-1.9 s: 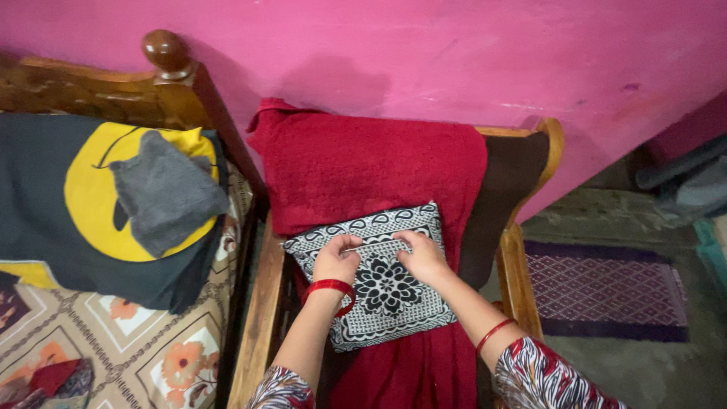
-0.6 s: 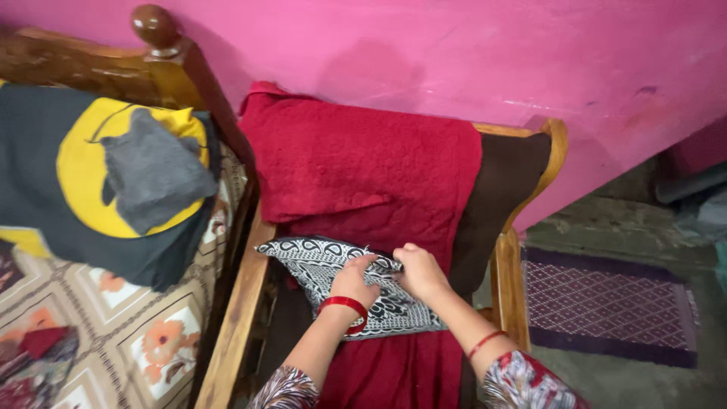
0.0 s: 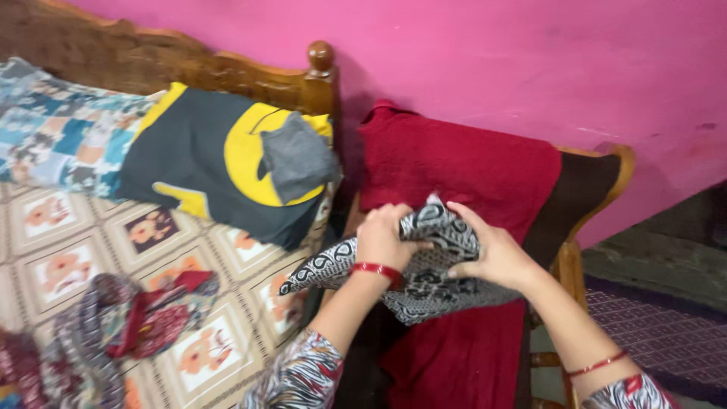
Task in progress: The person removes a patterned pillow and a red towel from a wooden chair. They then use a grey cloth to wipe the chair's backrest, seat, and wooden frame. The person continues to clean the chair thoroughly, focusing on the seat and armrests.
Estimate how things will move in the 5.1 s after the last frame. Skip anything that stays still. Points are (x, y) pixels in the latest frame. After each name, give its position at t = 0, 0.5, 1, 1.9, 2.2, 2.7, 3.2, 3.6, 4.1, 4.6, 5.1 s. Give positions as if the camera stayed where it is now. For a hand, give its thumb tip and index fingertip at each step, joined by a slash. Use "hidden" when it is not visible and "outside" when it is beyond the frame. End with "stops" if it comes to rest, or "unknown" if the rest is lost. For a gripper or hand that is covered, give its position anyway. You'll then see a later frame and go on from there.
black and white patterned pillow: (403, 267) (229, 264) (208, 222) (241, 226) stops
red towel: (460, 170) (460, 170) (460, 170) (460, 170) (460, 170) (448, 180) (480, 259) (542, 342) outside outside outside
left hand: (427, 247)/(411, 217) (192, 230)/(155, 198) (191, 252)/(164, 221) (447, 217)/(450, 199) (473, 192)/(475, 177) (477, 194)/(479, 176) (483, 233)/(479, 215) (514, 270)/(513, 254) (669, 351)/(632, 330) outside outside
right hand: (448, 265)/(449, 203) (235, 246)/(237, 208) (238, 222)/(216, 197) (467, 225)/(467, 206) (513, 198)/(519, 182) (509, 190)/(510, 189) (494, 236)/(490, 221) (561, 277)/(542, 252) outside/(722, 343) outside outside

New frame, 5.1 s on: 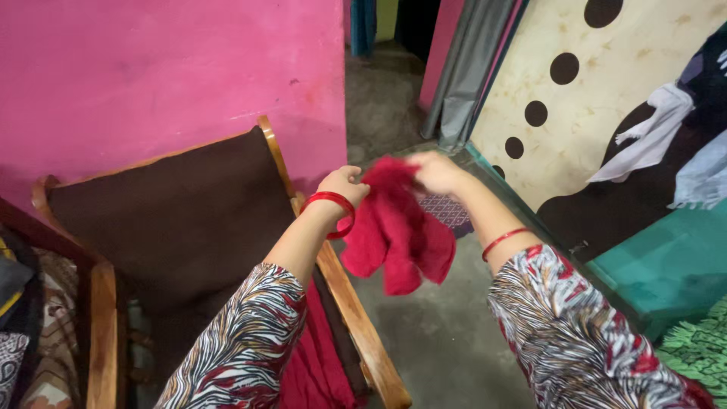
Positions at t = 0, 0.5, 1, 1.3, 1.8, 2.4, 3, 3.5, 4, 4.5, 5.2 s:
red towel: (394, 227) (385, 213) (416, 225) (359, 229) (242, 290) outside outside outside stops
red towel: (316, 364) (316, 364) (316, 364) (316, 364) (316, 364) (316, 364) (316, 364) (316, 364) (316, 364) (316, 364) (311, 337)
left hand: (367, 188)/(356, 169) (377, 189)/(366, 171) (369, 190)/(359, 171) (351, 204)/(337, 184) (165, 292)/(150, 269) outside outside (114, 353)/(110, 341) (269, 294)/(265, 285) (294, 290)/(289, 283) (273, 295)/(265, 281)
right hand: (408, 167)/(390, 155) (417, 170)/(397, 156) (420, 175)/(400, 161) (353, 175)/(333, 165) (160, 285)/(149, 268) outside outside (109, 358)/(92, 348) (269, 284)/(262, 282) (317, 285)/(318, 278) (279, 285)/(283, 280)

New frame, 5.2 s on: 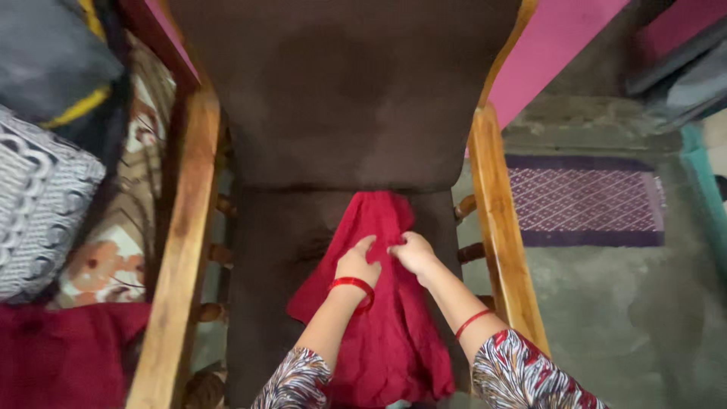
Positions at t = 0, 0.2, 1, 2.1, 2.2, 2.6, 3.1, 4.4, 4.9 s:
red towel: (381, 301) (382, 336) outside outside outside outside outside outside outside
left hand: (376, 264)/(372, 236) (373, 278)/(381, 238) outside outside outside/(723, 366) outside unknown
right hand: (388, 251)/(393, 243) (375, 291)/(369, 275) outside outside outside unknown

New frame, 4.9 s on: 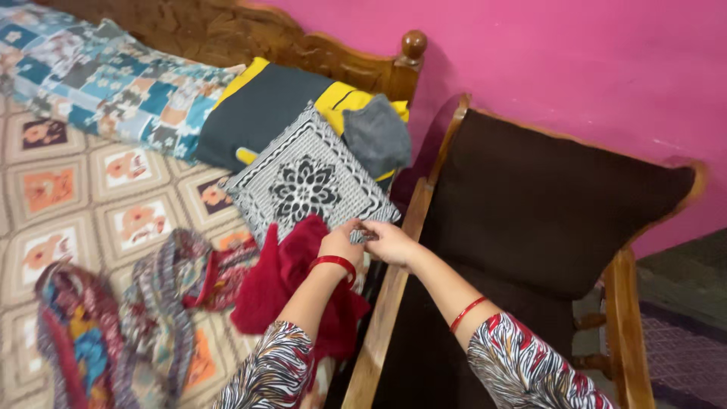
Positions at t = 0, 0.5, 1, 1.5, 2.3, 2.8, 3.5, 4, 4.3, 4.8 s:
grey cloth: (376, 134) (376, 134) (384, 133) (481, 198) (556, 161) (568, 158) (560, 163) (565, 161) (558, 167) (558, 155)
left hand: (362, 245)/(358, 220) (385, 183)/(385, 167) (388, 195)/(383, 170) (449, 210)/(446, 190) (536, 172)/(532, 161) (533, 176)/(531, 165) (525, 182)/(523, 171) (530, 176)/(527, 167) (524, 185)/(521, 176) (522, 170)/(516, 162)
right hand: (365, 246)/(353, 228) (386, 187)/(377, 177) (399, 175)/(399, 161) (466, 208)/(464, 176) (561, 163)/(556, 147) (550, 141)/(560, 141) (555, 145)/(565, 147) (552, 146)/(562, 146) (545, 156)/(564, 143) (546, 153)/(564, 135)

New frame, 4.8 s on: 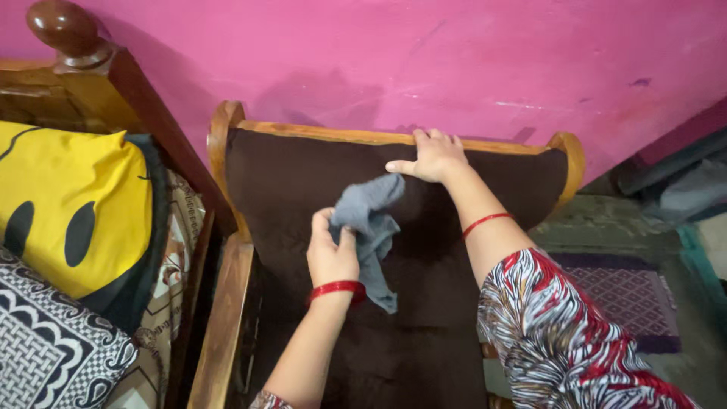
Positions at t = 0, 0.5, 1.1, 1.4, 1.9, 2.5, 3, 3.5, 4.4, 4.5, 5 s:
grey cloth: (367, 225) (352, 147) (507, 146) (341, 145) (228, 141) (200, 271) (207, 317) (214, 257) (199, 320) (188, 340) outside
left hand: (348, 227)/(336, 214) (336, 193)/(323, 153) (335, 200)/(325, 158) (335, 199)/(323, 161) (282, 237)/(285, 214) (224, 327)/(210, 305) (250, 398)/(218, 369) outside/(213, 371) outside/(199, 390) outside/(193, 401) outside
right hand: (392, 171)/(414, 132) (371, 157)/(354, 120) (497, 161)/(503, 153) (335, 160)/(331, 145) (211, 179)/(199, 173) (232, 270)/(213, 259) (229, 350)/(209, 331) (219, 291)/(208, 267) (227, 338)/(194, 330) (223, 360)/(189, 352) outside

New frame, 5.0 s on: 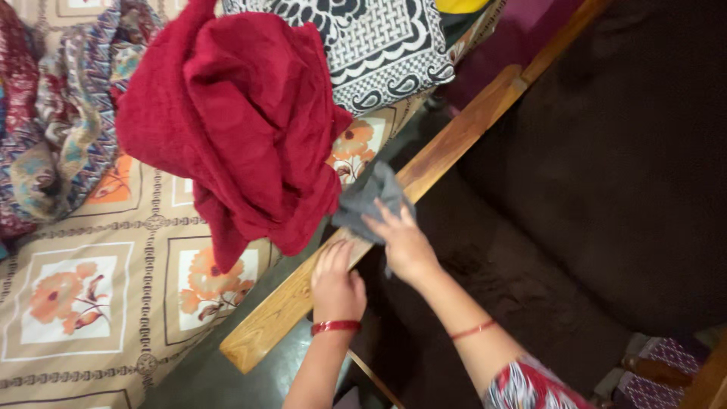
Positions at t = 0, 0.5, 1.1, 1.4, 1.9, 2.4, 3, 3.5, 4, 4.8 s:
grey cloth: (373, 202) (353, 209) (336, 225) (285, 290) (305, 251) (397, 160) (439, 109) (490, 70) (473, 87) (440, 102)
left hand: (354, 275)/(349, 242) (299, 309)/(295, 277) (256, 317)/(247, 286) (256, 315)/(247, 284) (319, 290)/(320, 261) (399, 219)/(392, 178) (430, 211)/(405, 146) (428, 220)/(408, 148) (415, 212)/(407, 146) (419, 198)/(399, 142)
right hand: (394, 246)/(364, 220) (373, 251)/(345, 225) (356, 277)/(324, 245) (280, 359)/(258, 320) (320, 303)/(312, 273) (398, 198)/(388, 176) (436, 148)/(428, 126) (481, 95)/(481, 75) (479, 108)/(469, 92) (445, 143)/(432, 118)

